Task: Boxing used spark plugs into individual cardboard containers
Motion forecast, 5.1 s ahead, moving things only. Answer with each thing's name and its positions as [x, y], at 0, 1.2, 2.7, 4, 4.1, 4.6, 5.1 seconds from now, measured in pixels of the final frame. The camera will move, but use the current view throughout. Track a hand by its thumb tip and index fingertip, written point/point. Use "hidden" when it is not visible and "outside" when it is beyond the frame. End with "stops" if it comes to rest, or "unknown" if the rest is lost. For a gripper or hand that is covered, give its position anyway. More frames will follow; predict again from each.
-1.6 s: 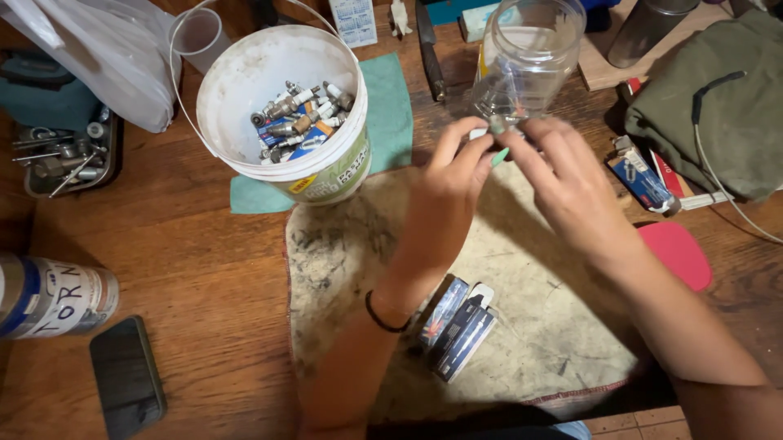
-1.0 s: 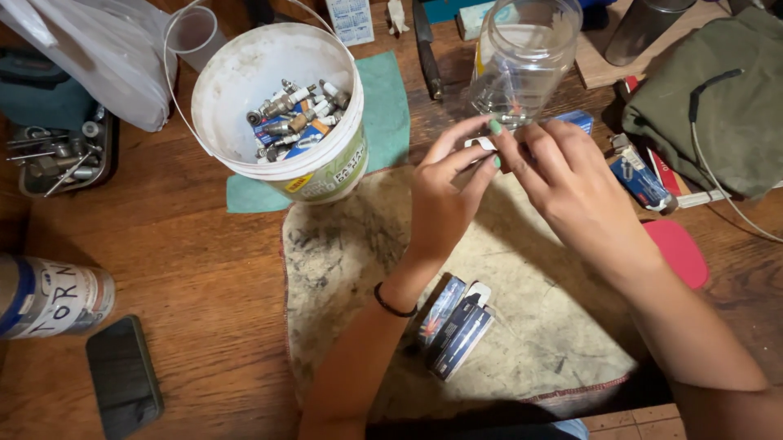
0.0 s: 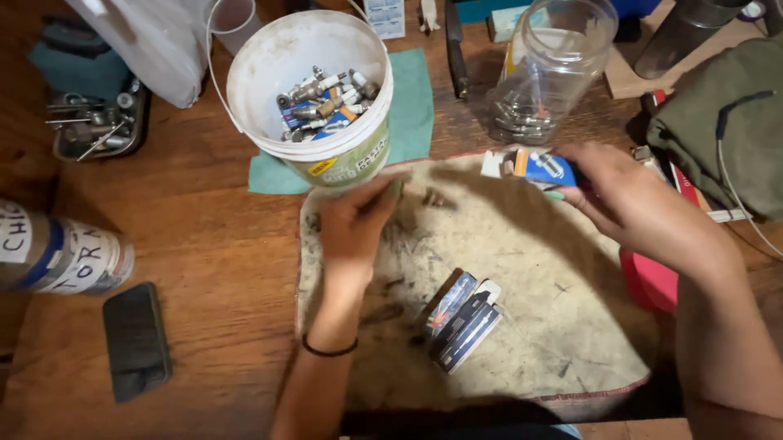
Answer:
blue and orange spark plug box: [536, 166] [505, 245] [458, 214] [468, 244] [467, 244] [467, 245] [463, 238]
white ceramic spark plug: [426, 197] [484, 205] [488, 207] [475, 220] [473, 219] hidden hidden
left hand: [398, 191]/[402, 173] [449, 228]/[442, 215] [448, 233]/[456, 220] [462, 248]/[473, 250] [461, 244]/[470, 243] [465, 246]/[466, 243] [466, 245]/[461, 223]
right hand: [565, 195]/[557, 158] [518, 177]/[505, 182] [503, 191]/[508, 167] [475, 224]/[477, 210] [472, 225]/[473, 214] [467, 235]/[472, 230] [471, 250]/[464, 247]

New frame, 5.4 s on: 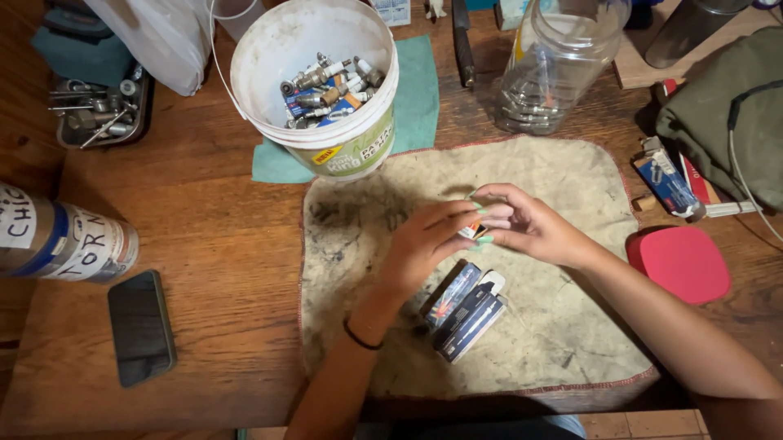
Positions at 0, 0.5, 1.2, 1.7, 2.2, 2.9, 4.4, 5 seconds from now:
blue and orange spark plug box: [471, 231] [474, 234] [474, 218] hidden hidden [326, 77] stops
dark blue Diesel plug box: [453, 293] [453, 293] [453, 293] [453, 293] [459, 297] [479, 239] [498, 239] [447, 212]
left hand: [477, 242]/[482, 217] [473, 246]/[481, 223] [469, 221]/[480, 192] [319, 29]/[329, 8] [326, 76]/[354, 71] [470, 264]/[468, 221] [461, 256]/[485, 249] [415, 226]/[421, 224]
right hand: [488, 234]/[479, 190] [486, 238]/[474, 191] [481, 238]/[482, 162] [492, 276]/[451, 264] [480, 284]/[466, 276] [509, 248]/[502, 232] [516, 223]/[505, 221] [568, 201]/[579, 175]

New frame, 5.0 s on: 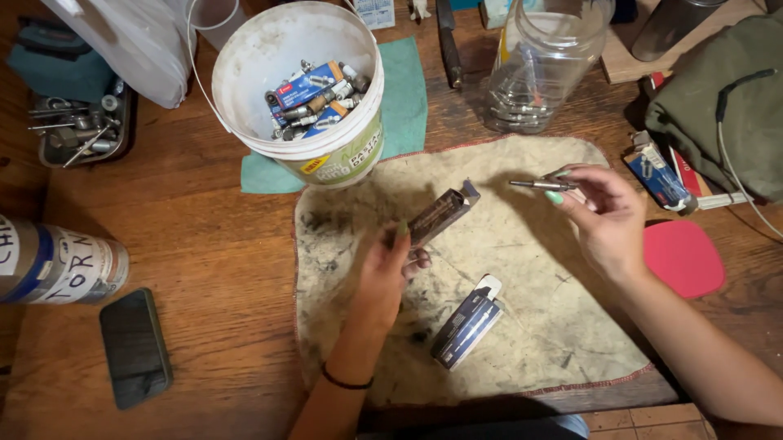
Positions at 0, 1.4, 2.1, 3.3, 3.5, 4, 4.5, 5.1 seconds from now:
dark blue Diesel plug box: [437, 218] [465, 244] [465, 251] [482, 247] [481, 247] stops
thin metal glow plug: [542, 185] [508, 237] hidden hidden hidden hidden hidden hidden
left hand: [405, 232]/[412, 230] [438, 245]/[435, 233] [434, 239]/[426, 235] [447, 246]/[463, 247] [447, 245]/[461, 242] [444, 245]/[456, 241] [445, 248]/[454, 243] [435, 249]/[450, 236]
right hand: [558, 200]/[569, 174] [516, 241]/[519, 238] [504, 250]/[508, 239] [514, 240]/[515, 226] [512, 239]/[511, 229] [509, 239]/[510, 231] [509, 246]/[510, 238] [493, 250]/[493, 227]

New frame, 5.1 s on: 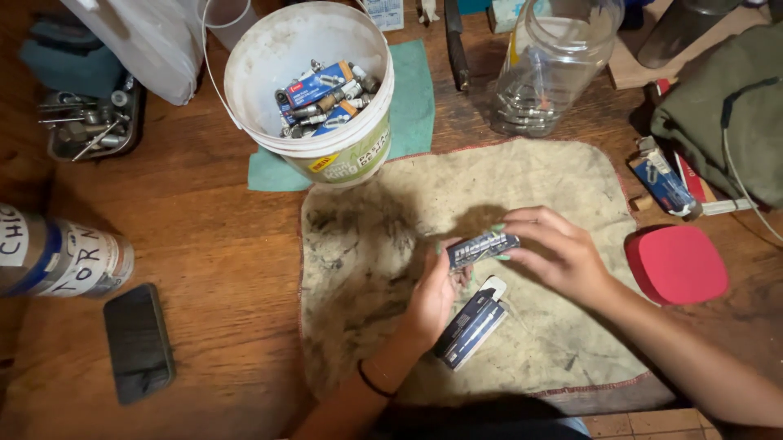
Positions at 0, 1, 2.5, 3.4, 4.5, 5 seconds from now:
dark blue Diesel plug box: [482, 248] [530, 86] stops
navy box with open white flap: [471, 326] [471, 326] [474, 279] [491, 208] [479, 232] [491, 196]
left hand: [441, 250]/[456, 238] [417, 241]/[441, 221] [469, 266]/[469, 241] [476, 277]/[431, 205] [456, 259]/[436, 234] [460, 262]/[418, 213]
right hand: [500, 252]/[501, 229] [572, 41]/[574, 35] [485, 292]/[467, 242] [517, 210]/[527, 156] [487, 252]/[482, 195] [493, 215]/[503, 175]

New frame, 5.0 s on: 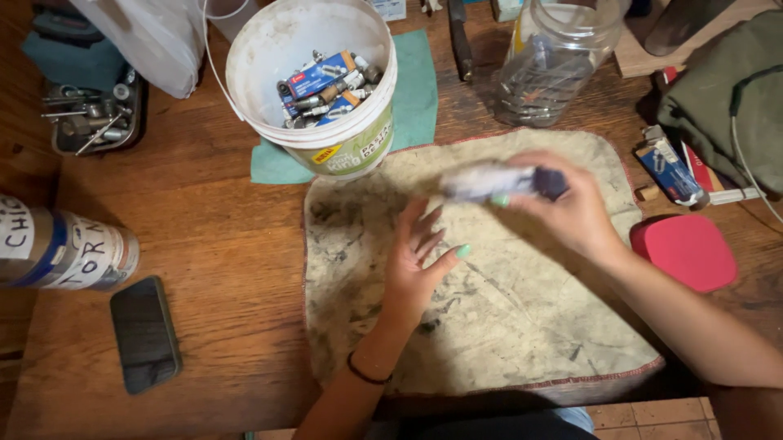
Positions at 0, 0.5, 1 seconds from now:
navy box with open white flap: [495, 183] [486, 213] hidden
left hand: [464, 250]/[423, 201] [460, 245]/[436, 207] [447, 241]/[443, 213]
right hand: [497, 202]/[508, 162] [497, 212]/[514, 214] [718, 112]/[724, 93]

